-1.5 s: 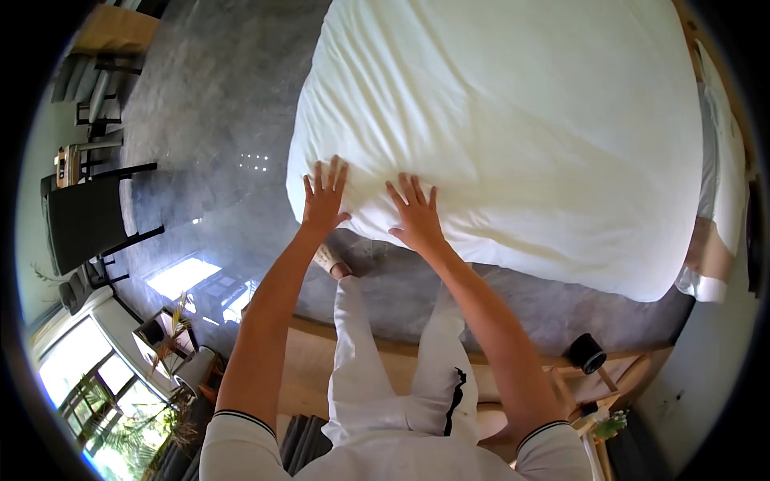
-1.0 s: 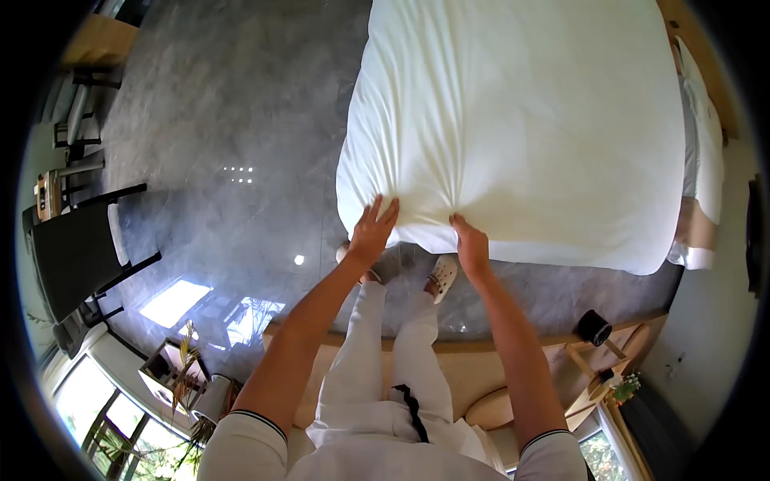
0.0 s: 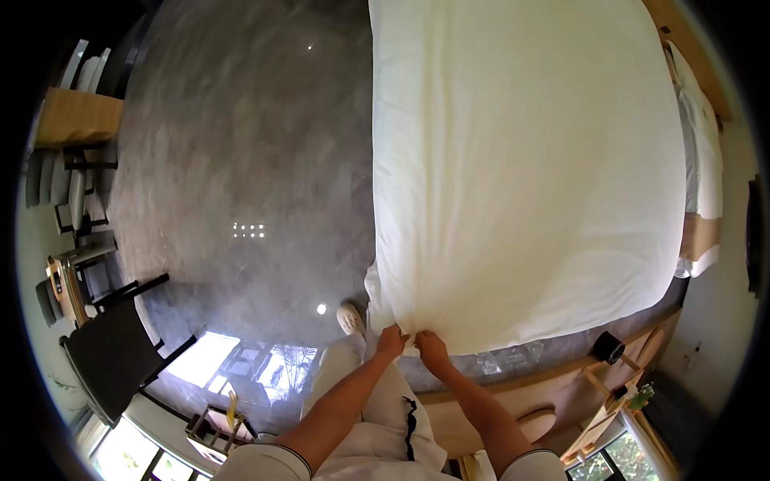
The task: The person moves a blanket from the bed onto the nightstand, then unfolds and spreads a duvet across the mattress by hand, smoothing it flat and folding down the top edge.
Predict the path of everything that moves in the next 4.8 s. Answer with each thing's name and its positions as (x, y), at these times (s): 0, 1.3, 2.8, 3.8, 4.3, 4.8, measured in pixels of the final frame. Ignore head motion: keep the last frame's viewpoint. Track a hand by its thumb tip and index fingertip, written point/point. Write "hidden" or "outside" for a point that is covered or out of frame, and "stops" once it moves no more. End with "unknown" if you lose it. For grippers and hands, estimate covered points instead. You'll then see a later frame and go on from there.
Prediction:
white duvet: (523, 162) outside outside (567, 59) (558, 8) (549, 20)
left hand: (408, 334)/(402, 328) outside outside outside outside outside
right hand: (418, 341)/(417, 339) outside outside (514, 33)/(541, 44) outside/(530, 0) outside

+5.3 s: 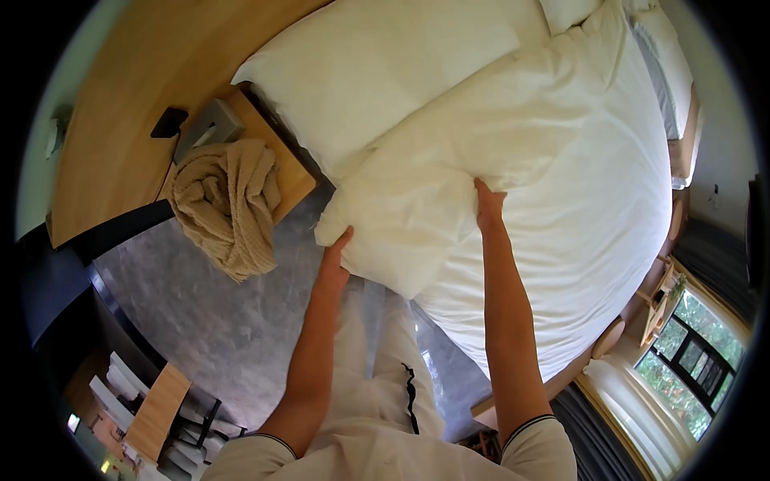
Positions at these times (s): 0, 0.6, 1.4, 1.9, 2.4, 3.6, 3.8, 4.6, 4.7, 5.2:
white duvet: (547, 180) (550, 189) (548, 191) (550, 179) (545, 148) (558, 171) (540, 191) (545, 248) (550, 259) (572, 307)
left hand: (342, 223)/(347, 216) (364, 257)/(354, 241) (398, 228)/(391, 201) (376, 189)/(362, 171) (419, 171)/(404, 148) (468, 226)/(462, 202) (422, 253)/(406, 237) (503, 334)/(511, 321) (505, 342)/(514, 330) (528, 368)/(536, 359)
right hand: (475, 178)/(496, 175) (478, 189)/(519, 180) (422, 203)/(423, 174) (505, 163)/(519, 143) (439, 159)/(429, 134) (477, 203)/(476, 179) (516, 186)/(527, 166) (529, 341)/(541, 331) (530, 353)/(542, 345) (531, 386)/(540, 379)

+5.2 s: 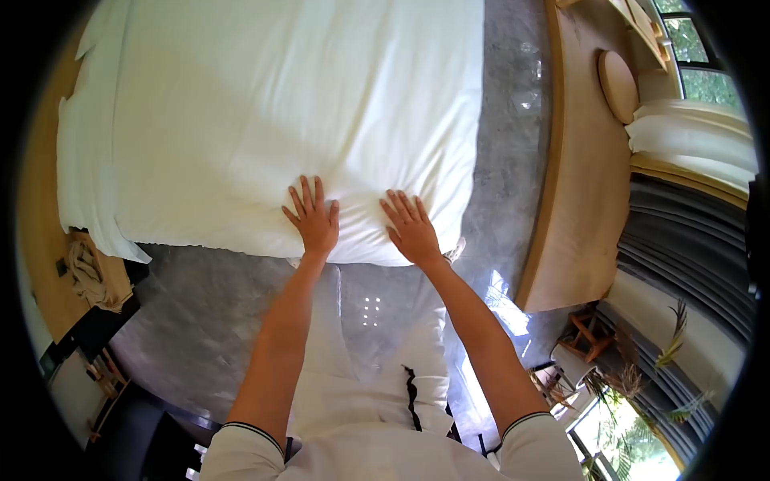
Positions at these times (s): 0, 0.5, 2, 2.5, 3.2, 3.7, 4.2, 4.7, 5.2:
white duvet: (295, 66) (360, 35) outside outside hidden outside hidden outside hidden
left hand: (334, 202)/(316, 178) (462, 163)/(439, 129) outside outside outside outside unknown
right hand: (391, 226)/(386, 198) (531, 264)/(531, 237) outside outside unknown

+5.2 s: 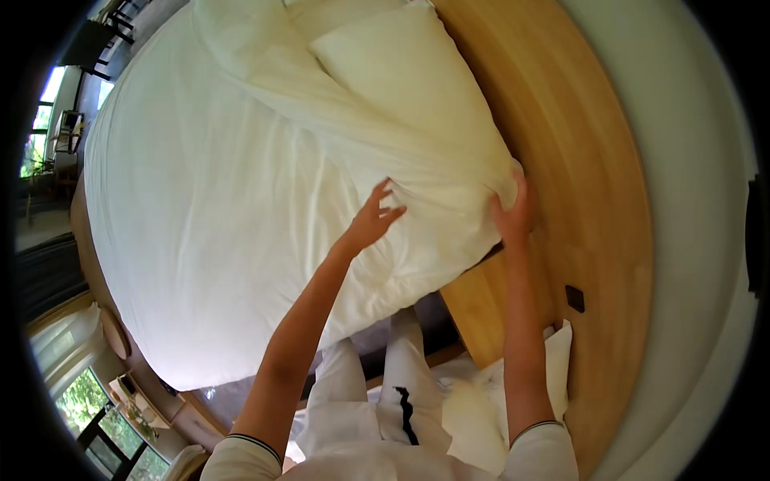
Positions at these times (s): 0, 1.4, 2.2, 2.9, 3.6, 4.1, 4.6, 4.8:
white duvet: (253, 168) (210, 208) (193, 209) (194, 191) (211, 241) (222, 244) (212, 236) (215, 238)
left hand: (402, 208)/(385, 181) (349, 333)/(351, 320) (270, 222)/(265, 215) (349, 328)/(345, 313) (331, 354)/(339, 347) (327, 333)/(330, 319) (293, 307)/(283, 303) (308, 307)/(298, 309)
right hand: (489, 193)/(501, 178) (385, 284)/(403, 246) (411, 270)/(425, 267) (410, 310)/(420, 298) (414, 315)/(400, 340) (434, 315)/(415, 305) (411, 312)/(402, 307) (414, 309)/(415, 307)

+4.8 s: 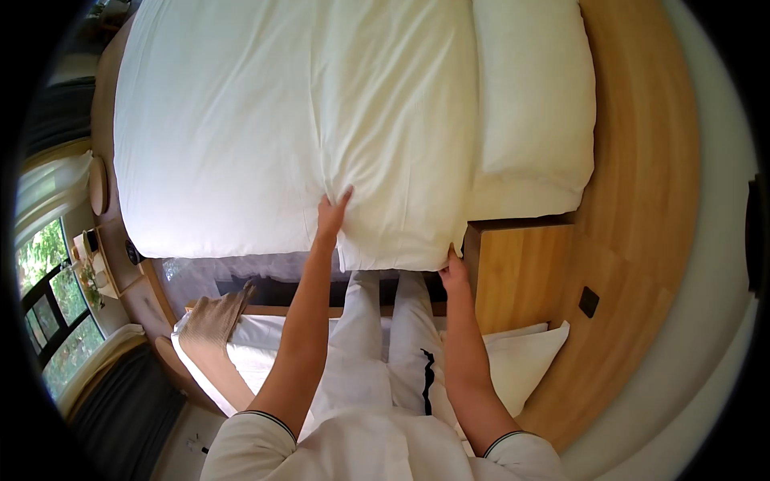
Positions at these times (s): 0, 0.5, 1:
left hand: (349, 194)/(332, 194) (333, 210)/(319, 198) (373, 223)/(339, 196)
right hand: (449, 244)/(447, 244) (436, 214)/(449, 183) (427, 193)/(440, 160)

